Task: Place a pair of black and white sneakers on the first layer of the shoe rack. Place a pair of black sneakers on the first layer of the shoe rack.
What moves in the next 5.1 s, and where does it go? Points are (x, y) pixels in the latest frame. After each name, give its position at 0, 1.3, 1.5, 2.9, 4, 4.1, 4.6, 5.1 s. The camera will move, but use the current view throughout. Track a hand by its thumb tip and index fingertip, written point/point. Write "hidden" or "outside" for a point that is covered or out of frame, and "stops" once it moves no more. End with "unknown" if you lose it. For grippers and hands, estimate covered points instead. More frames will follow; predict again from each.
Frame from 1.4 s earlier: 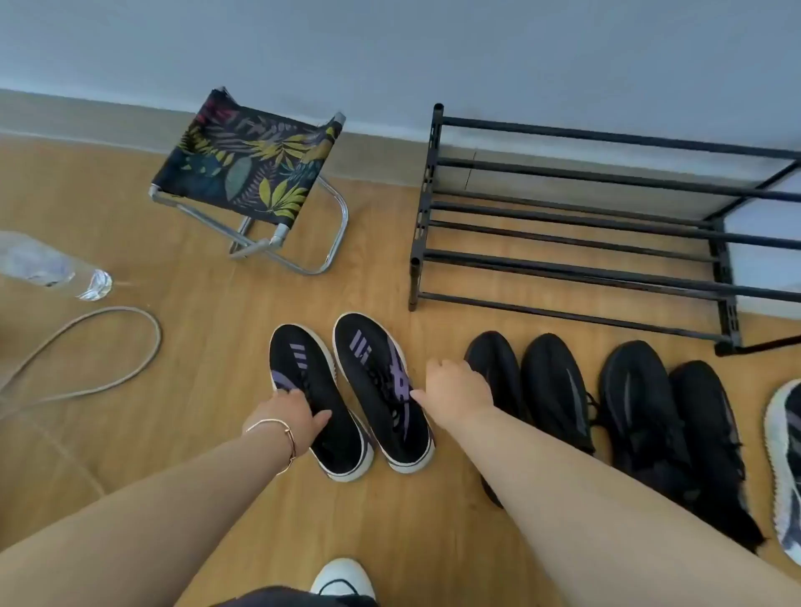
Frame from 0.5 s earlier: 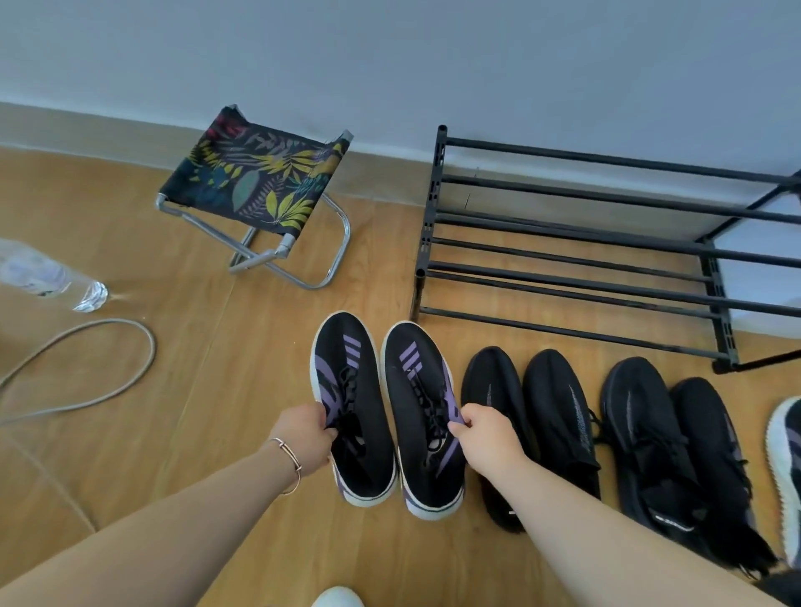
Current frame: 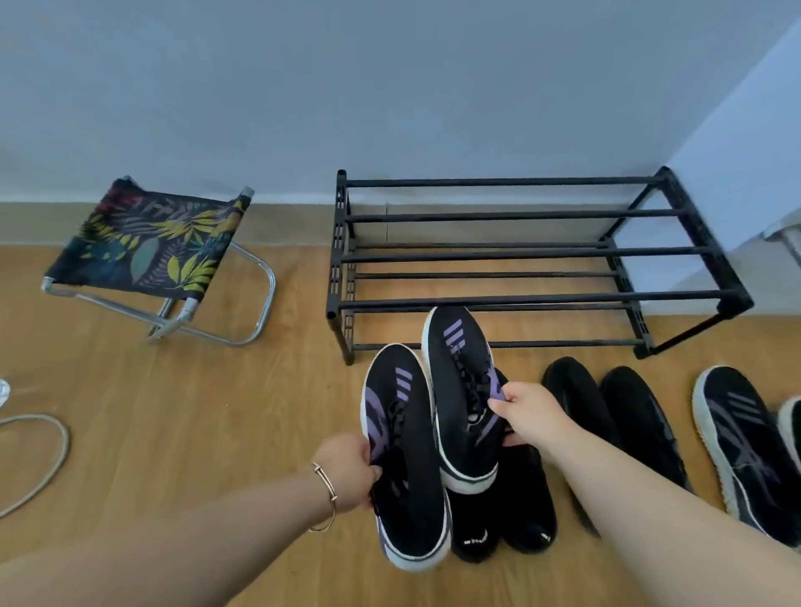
black and white sneaker with purple stripes: (404, 453) (399, 286) stops
black and white sneaker with purple stripes: (462, 398) (456, 290) stops
all-black sneaker: (474, 516) (474, 516) (474, 516) (465, 454) (536, 302) (533, 299) (529, 288) (526, 276)
all-black sneaker: (523, 482) (523, 482) (523, 482) (530, 453) (587, 307) (582, 305) (576, 294) (574, 286)
left hand: (371, 466)/(363, 469) (377, 295)/(375, 294) (383, 314)/(375, 311) (447, 480)/(440, 467) (526, 309)/(519, 315) (524, 306)/(517, 308) (524, 301)/(510, 294) (574, 367)/(546, 336)
right hand: (494, 401)/(509, 413) (479, 295)/(476, 309) (481, 314)/(483, 317) (556, 469)/(575, 484) (613, 313)/(610, 328) (612, 310)/(608, 323) (606, 307)/(603, 319) (628, 373)/(636, 355)

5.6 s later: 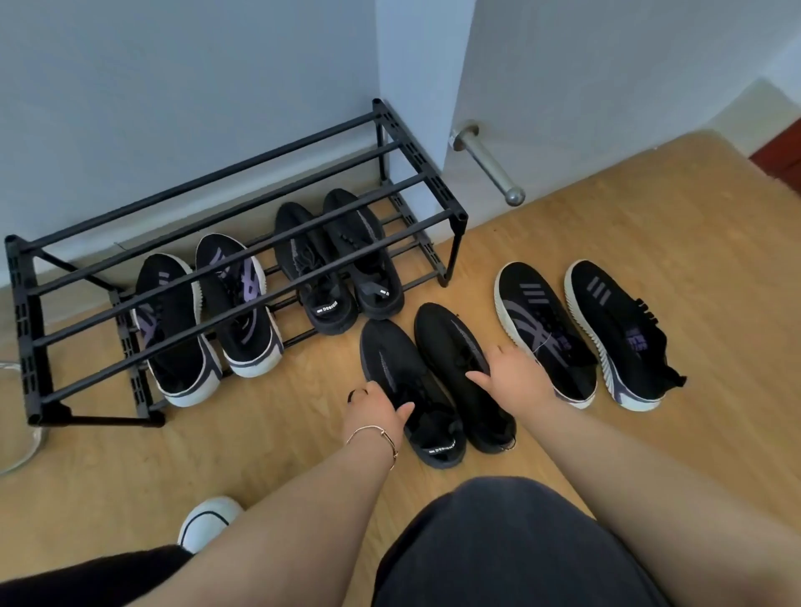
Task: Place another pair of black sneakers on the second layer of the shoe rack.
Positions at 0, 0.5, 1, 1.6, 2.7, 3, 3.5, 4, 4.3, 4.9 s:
black lace-up sneaker: (411, 390) (410, 390) (408, 400) (411, 399) (153, 321) (90, 306) (59, 300) (62, 298) (65, 300) (45, 298)
black lace-up sneaker: (463, 375) (465, 378) (466, 395) (488, 382) (235, 286) (163, 274) (137, 267) (135, 263) (128, 264) (129, 259)
left hand: (407, 400)/(372, 393) (434, 424)/(390, 416) (413, 434)/(389, 416) (419, 448)/(387, 425) (169, 376)/(132, 356) (96, 357)/(70, 340) (55, 343)/(45, 329) (58, 337)/(43, 329) (51, 330)/(22, 313) (109, 272)/(60, 234)
right hand: (468, 369)/(492, 364) (487, 398)/(497, 398) (490, 410)/(497, 408) (524, 392)/(534, 388) (283, 299)/(297, 293) (215, 284)/(220, 283) (191, 272)/(184, 270) (185, 266)/(174, 261) (167, 265)/(177, 276) (211, 264)/(203, 207)

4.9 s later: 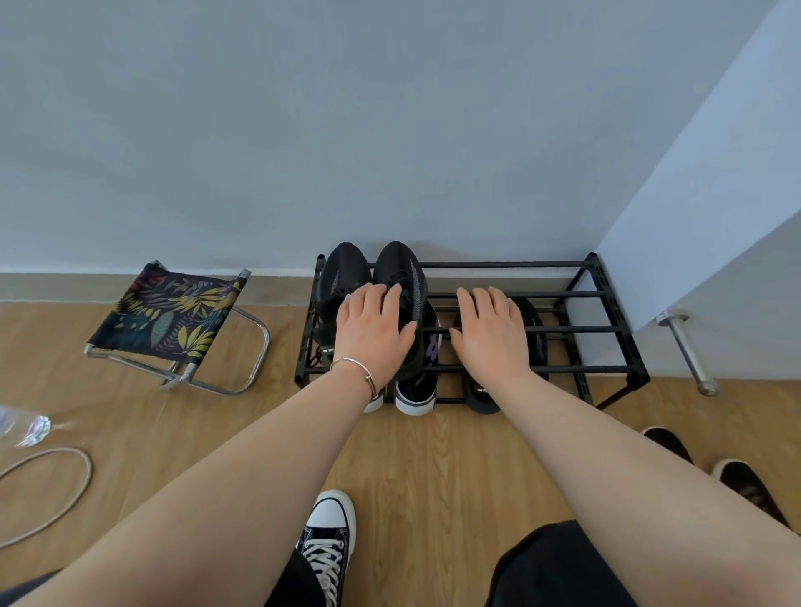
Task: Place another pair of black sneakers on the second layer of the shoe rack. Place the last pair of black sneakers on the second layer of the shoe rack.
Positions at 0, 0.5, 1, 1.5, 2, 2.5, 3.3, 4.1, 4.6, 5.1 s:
black sneaker with grey stripes and white sole: (668, 444) (668, 444) (668, 444) (668, 444) (685, 521) (671, 502) (645, 489) (670, 504) (716, 503) (702, 453)
black sneaker with grey stripes and white sole: (751, 491) (751, 491) (751, 491) (751, 491) (751, 491) (740, 550) (715, 545) (768, 578) outside outside
left hand: (411, 320)/(392, 285) (525, 372)/(512, 327) (607, 453)/(606, 409) (666, 498)/(645, 453) (709, 554)/(667, 490) (688, 515)/(643, 468) (640, 493)/(614, 461) (657, 505)/(632, 471) (698, 503)/(668, 463) (686, 456)/(652, 416)
right hand: (455, 334)/(468, 296) (559, 402)/(573, 363) (715, 530)/(736, 501) outside (772, 596)/outside (780, 554)/(768, 570) (738, 557)/(748, 579) outside outside outside

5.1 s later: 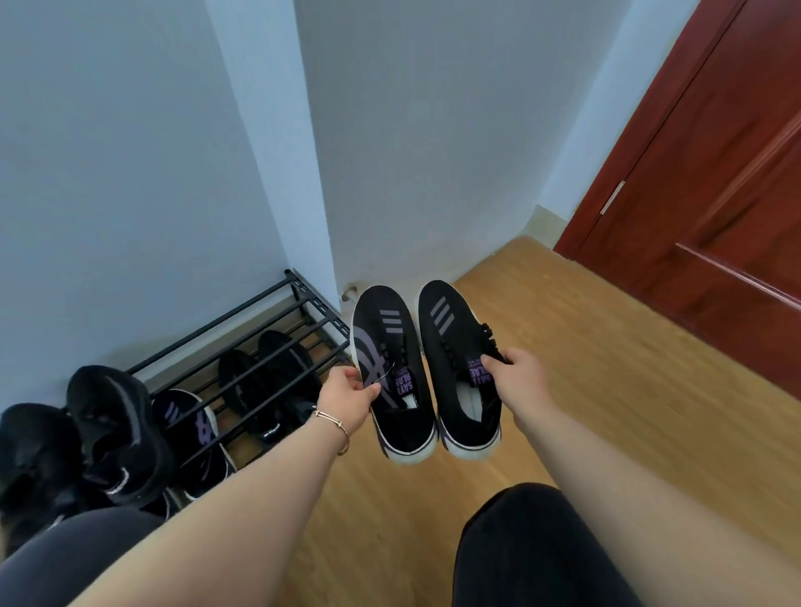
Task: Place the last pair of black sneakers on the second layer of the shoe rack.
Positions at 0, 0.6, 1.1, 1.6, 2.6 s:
black sneaker with grey stripes and white sole: (392, 372) (249, 390) (210, 373) (198, 382) (200, 377)
black sneaker with grey stripes and white sole: (458, 368) (317, 364) (268, 343) (254, 351) (256, 346)
left hand: (379, 384)/(356, 370) (246, 405)/(224, 402) (205, 384)/(188, 386) (191, 393)/(183, 397) (185, 385)/(182, 392)
right hand: (486, 356)/(488, 371) (341, 347)/(346, 363) (285, 317)/(292, 333) (271, 323)/(275, 335) (267, 318)/(275, 325)

